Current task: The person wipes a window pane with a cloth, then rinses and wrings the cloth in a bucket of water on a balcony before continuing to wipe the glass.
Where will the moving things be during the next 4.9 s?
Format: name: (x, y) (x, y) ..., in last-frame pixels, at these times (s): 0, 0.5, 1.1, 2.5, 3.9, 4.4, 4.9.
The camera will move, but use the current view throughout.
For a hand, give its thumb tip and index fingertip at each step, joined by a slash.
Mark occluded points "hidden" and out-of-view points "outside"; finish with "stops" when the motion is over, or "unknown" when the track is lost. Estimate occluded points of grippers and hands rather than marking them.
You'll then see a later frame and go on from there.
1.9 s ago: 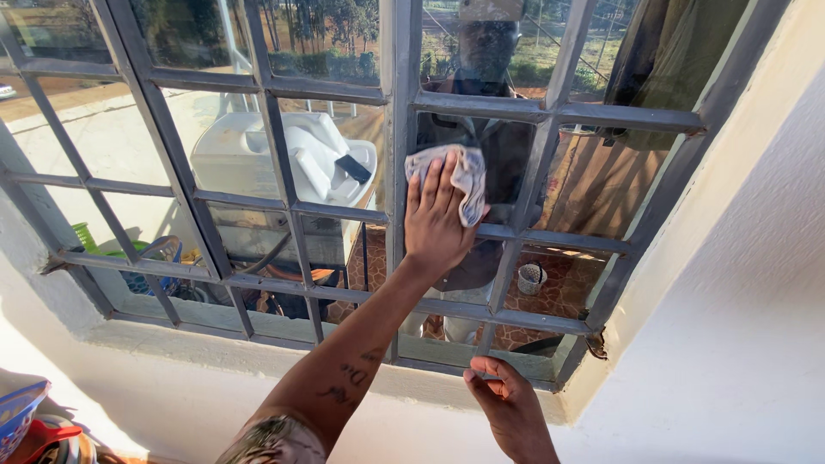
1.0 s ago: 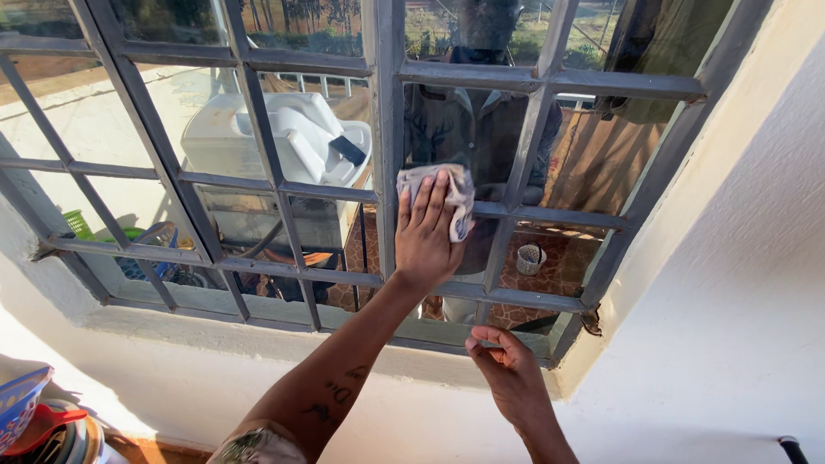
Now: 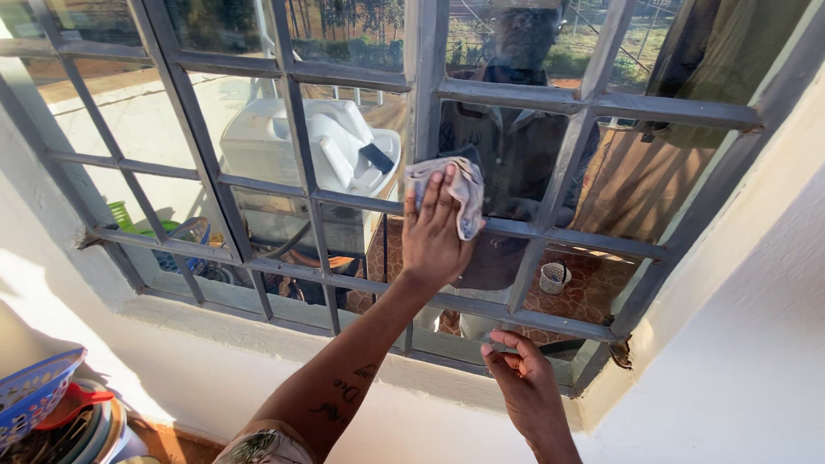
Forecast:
grey and blue patterned cloth: (447, 191) (400, 176) (260, 218) (217, 65) (260, 190) (310, 211) (262, 223)
left hand: (471, 224)/(461, 186) (417, 202)/(400, 164) (266, 200)/(276, 197) (257, 92)/(213, 64) (302, 184)/(268, 180) (323, 221)/(295, 204) (287, 209)/(260, 206)
right hand: (489, 347)/(493, 334) (430, 347)/(435, 331) (373, 335)/(380, 317) (386, 160)/(412, 123) (385, 161)/(407, 131) (387, 161)/(407, 134) (387, 162)/(407, 137)

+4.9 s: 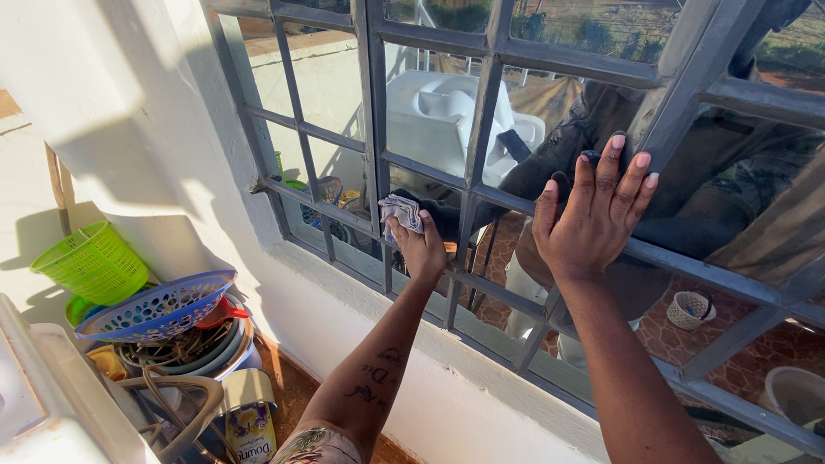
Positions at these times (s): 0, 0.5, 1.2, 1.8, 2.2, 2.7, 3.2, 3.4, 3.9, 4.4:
grey and blue patterned cloth: (401, 215) (401, 189) (426, 209) (451, 218) (403, 231) (423, 238) (514, 277) (485, 228) (480, 216) (539, 236)
left hand: (428, 207)/(400, 198) (426, 191)/(395, 183) (449, 213)/(419, 193) (470, 230)/(440, 209) (432, 232)/(408, 228) (442, 235)/(419, 233) (532, 298)/(519, 259) (524, 256)/(495, 225) (513, 244)/(482, 214) (573, 264)/(541, 227)
right hand: (556, 182)/(586, 157) (555, 184)/(584, 159) (556, 183)/(585, 158) (557, 184)/(586, 161) (557, 183)/(586, 159) (554, 184)/(583, 165) (563, 190)/(575, 161) (564, 193)/(576, 161) (565, 195)/(576, 166) (599, 231)/(579, 194)

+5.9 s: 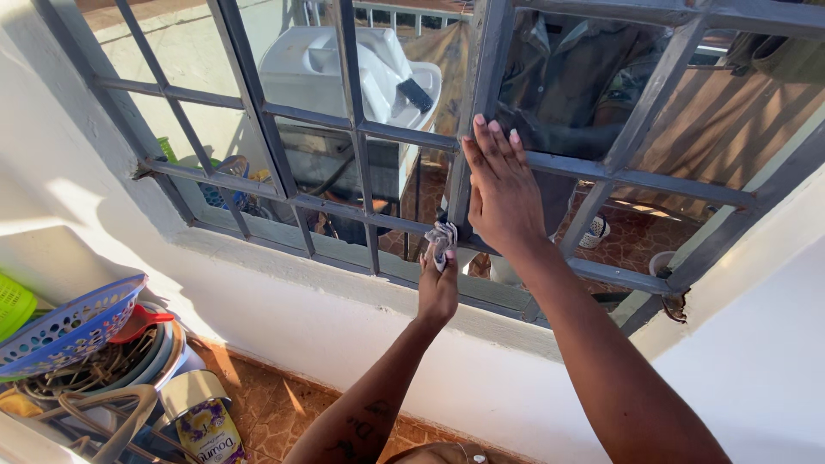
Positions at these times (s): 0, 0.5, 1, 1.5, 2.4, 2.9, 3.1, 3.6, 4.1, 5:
grey and blue patterned cloth: (441, 241) (497, 267) (562, 196) (536, 201) (548, 194) (539, 196) (490, 244) (462, 229) (453, 256) (491, 327)
left hand: (450, 250)/(444, 245) (511, 282)/(516, 256) (469, 273)/(475, 271) (446, 265)/(452, 264) (426, 278)/(432, 275) (429, 291)/(436, 289) (427, 297)/(433, 291) (429, 315)/(432, 297) (416, 271)/(412, 265) (483, 307)/(494, 302)
right hand: (476, 181)/(468, 141) (516, 277)/(497, 265) (511, 197)/(569, 188) (482, 210)/(532, 193) (494, 211)/(539, 194) (500, 212)/(538, 193) (472, 256)/(494, 231) (443, 245)/(459, 218) (455, 267)/(458, 248) (549, 318)/(530, 308)

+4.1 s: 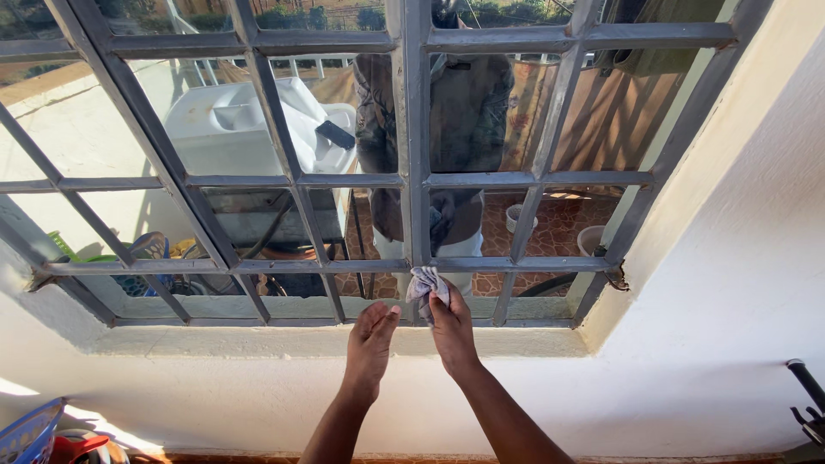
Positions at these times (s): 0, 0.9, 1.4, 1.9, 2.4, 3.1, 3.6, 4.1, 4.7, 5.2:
grey and blue patterned cloth: (427, 287) (480, 344) (515, 306) (595, 271) (568, 220) (587, 221) (563, 272) (543, 277) (592, 270) (602, 243)
left hand: (397, 311)/(390, 306) (470, 327)/(477, 320) (490, 285)/(510, 275) (491, 309)/(494, 307) (507, 323)/(512, 325) (505, 328)/(509, 332) (523, 336)/(526, 340) (538, 339)/(539, 342) (532, 338)/(534, 341) (532, 338)/(532, 342)
right hand: (431, 297)/(429, 279) (528, 321)/(508, 317) (562, 307)/(527, 291) (601, 268)/(597, 256) (536, 235)/(568, 208) (559, 235)/(587, 206) (535, 280)/(563, 255) (517, 288)/(531, 259) (560, 276)/(592, 264) (565, 246)/(607, 232)

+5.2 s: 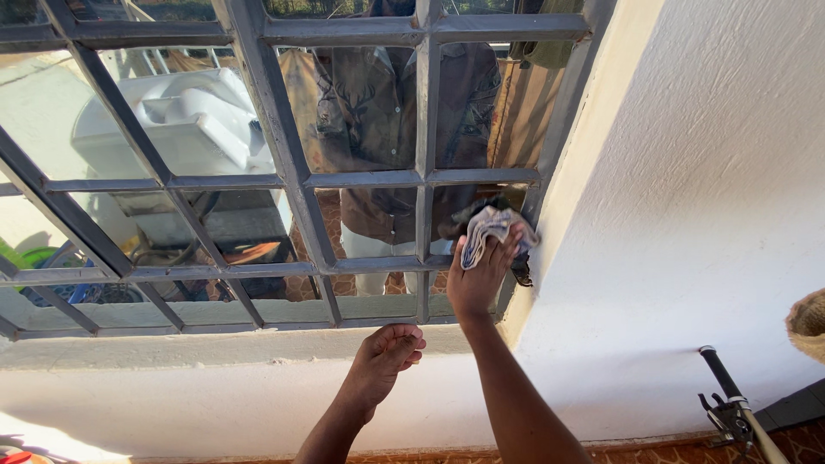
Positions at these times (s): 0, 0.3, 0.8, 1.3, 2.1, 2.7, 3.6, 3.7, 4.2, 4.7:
grey and blue patterned cloth: (498, 233) (508, 198) (533, 78) (462, 97) (474, 110) (538, 116) (493, 179) (478, 181) (445, 149) (429, 179)
left hand: (416, 335)/(422, 338) (411, 331)/(417, 335) (407, 324)/(414, 328) (394, 321)/(401, 323) (404, 331)/(411, 334) (420, 340)/(426, 342) (422, 345)/(425, 350) (417, 345)/(420, 354) (384, 352)/(390, 355) (375, 359)/(382, 361)
right hand: (462, 237)/(503, 222) (475, 207)/(518, 186) (480, 103)/(534, 65) (427, 120)/(472, 76) (427, 142)/(457, 101) (481, 132)/(535, 94) (450, 199)/(477, 164) (436, 198)/(474, 164) (400, 156)/(439, 119) (384, 187)/(422, 148)

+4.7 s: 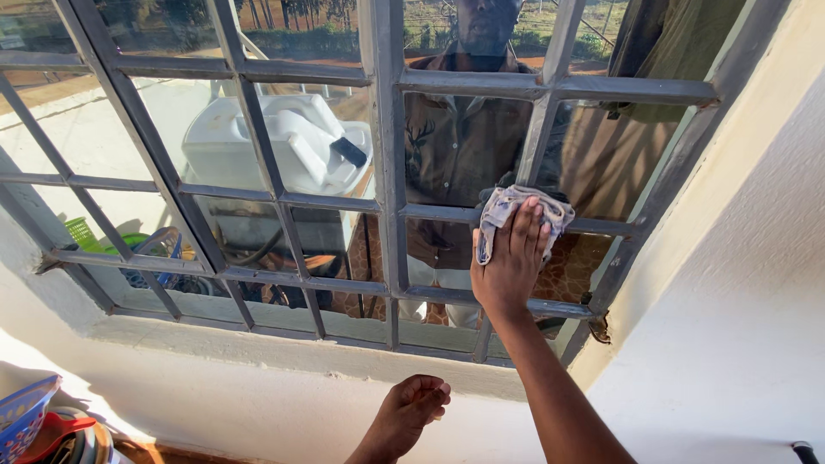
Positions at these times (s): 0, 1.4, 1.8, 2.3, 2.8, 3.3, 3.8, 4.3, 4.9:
grey and blue patterned cloth: (525, 219) (411, 198) (403, 204) (396, 251) (345, 394) (327, 394) (305, 434) (260, 399) (223, 20)
left hand: (442, 387)/(446, 390) (376, 366)/(382, 370) (369, 364)/(376, 371) (336, 323)/(344, 318) (334, 389)/(350, 365) (312, 381)/(326, 371) (271, 420)/(301, 395) (222, 398)/(248, 370) (277, 49)/outside
right hand: (479, 222)/(521, 189) (369, 209)/(399, 171) (363, 215)/(393, 176) (376, 254)/(380, 238) (335, 361)/(333, 366) (327, 368)/(336, 359) (295, 388)/(294, 390) (333, 349)/(327, 347) (357, 320)/(355, 311)

